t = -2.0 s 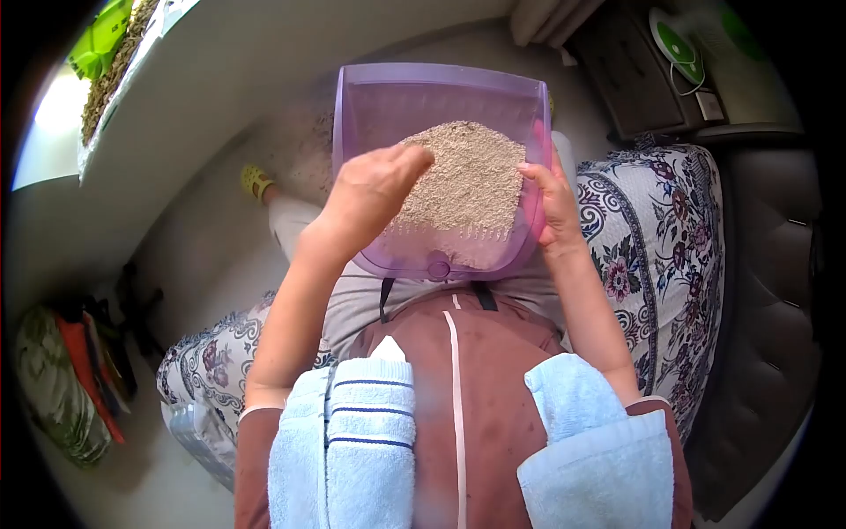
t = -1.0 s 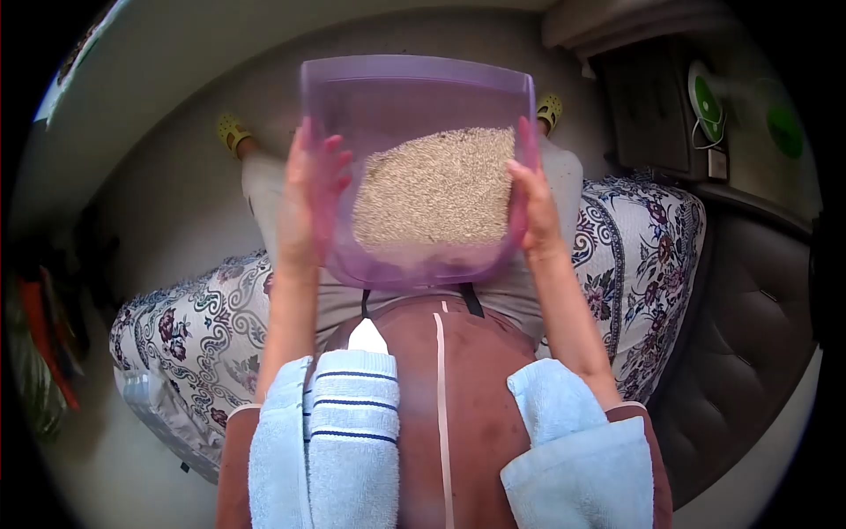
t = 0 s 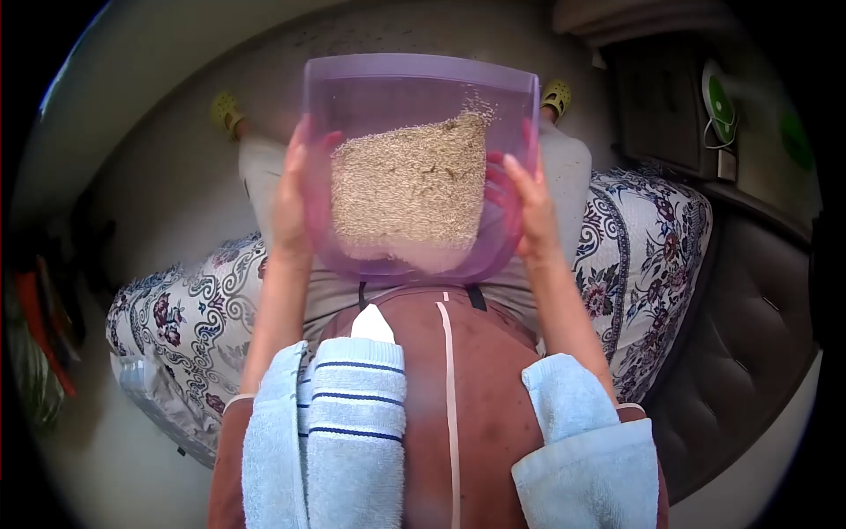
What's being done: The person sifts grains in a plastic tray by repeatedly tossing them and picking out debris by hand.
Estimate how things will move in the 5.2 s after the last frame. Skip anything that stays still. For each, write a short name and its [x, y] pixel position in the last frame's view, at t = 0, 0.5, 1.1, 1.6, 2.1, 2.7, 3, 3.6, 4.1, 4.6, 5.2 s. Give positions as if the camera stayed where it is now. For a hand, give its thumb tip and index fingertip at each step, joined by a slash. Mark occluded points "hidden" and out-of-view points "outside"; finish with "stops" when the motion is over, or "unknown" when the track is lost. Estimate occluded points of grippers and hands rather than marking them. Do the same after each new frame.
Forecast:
translucent purple plastic tray of grains: [419, 169] [443, 162] [432, 163] [401, 166] [406, 155] [444, 153] [414, 161] [442, 208] [456, 228] [465, 223] [464, 217]
left hand: [308, 145]/[322, 115] [334, 141]/[339, 110] [319, 152]/[323, 121] [284, 156]/[298, 126] [285, 143]/[298, 112] [332, 149]/[332, 116] [289, 157]/[300, 125] [443, 174]/[456, 153] [464, 193]/[474, 180] [440, 173]/[449, 165] [456, 185]/[445, 168]
right hand: [512, 161]/[520, 128] [531, 152]/[531, 120] [520, 161]/[530, 125] [487, 167]/[505, 128] [489, 161]/[507, 116] [529, 145]/[536, 110] [509, 150]/[515, 99] [553, 188]/[546, 110] [569, 214]/[567, 123] [572, 210]/[569, 124] [569, 208]/[565, 129]

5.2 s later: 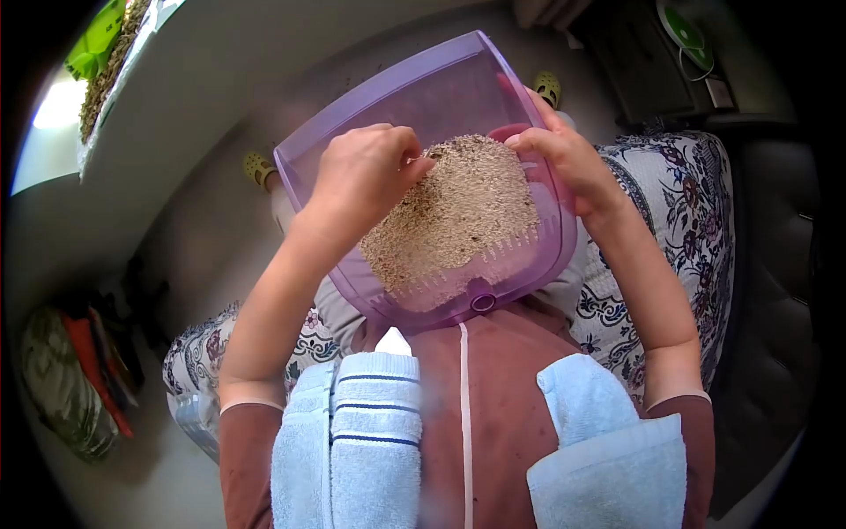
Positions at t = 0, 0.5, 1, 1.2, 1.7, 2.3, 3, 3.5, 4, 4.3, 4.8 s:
left hand: [418, 159]/[407, 148] [419, 161]/[415, 151] [418, 176]/[414, 159] [342, 76]/[345, 55] [438, 152]/[443, 142] [312, 66]/[316, 50] [418, 155]/[418, 147] [402, 140]/[407, 114] [424, 177]/[429, 166] [432, 175]/[435, 166] [298, 78]/[295, 54]
right hand: [512, 140]/[496, 84] [515, 141]/[500, 85] [517, 141]/[502, 86] [519, 144]/[504, 88] [518, 143]/[503, 87] [522, 148]/[508, 96] [522, 149]/[508, 97] [527, 153]/[514, 99] [526, 155]/[513, 103] [529, 156]/[518, 103] [532, 158]/[521, 105]

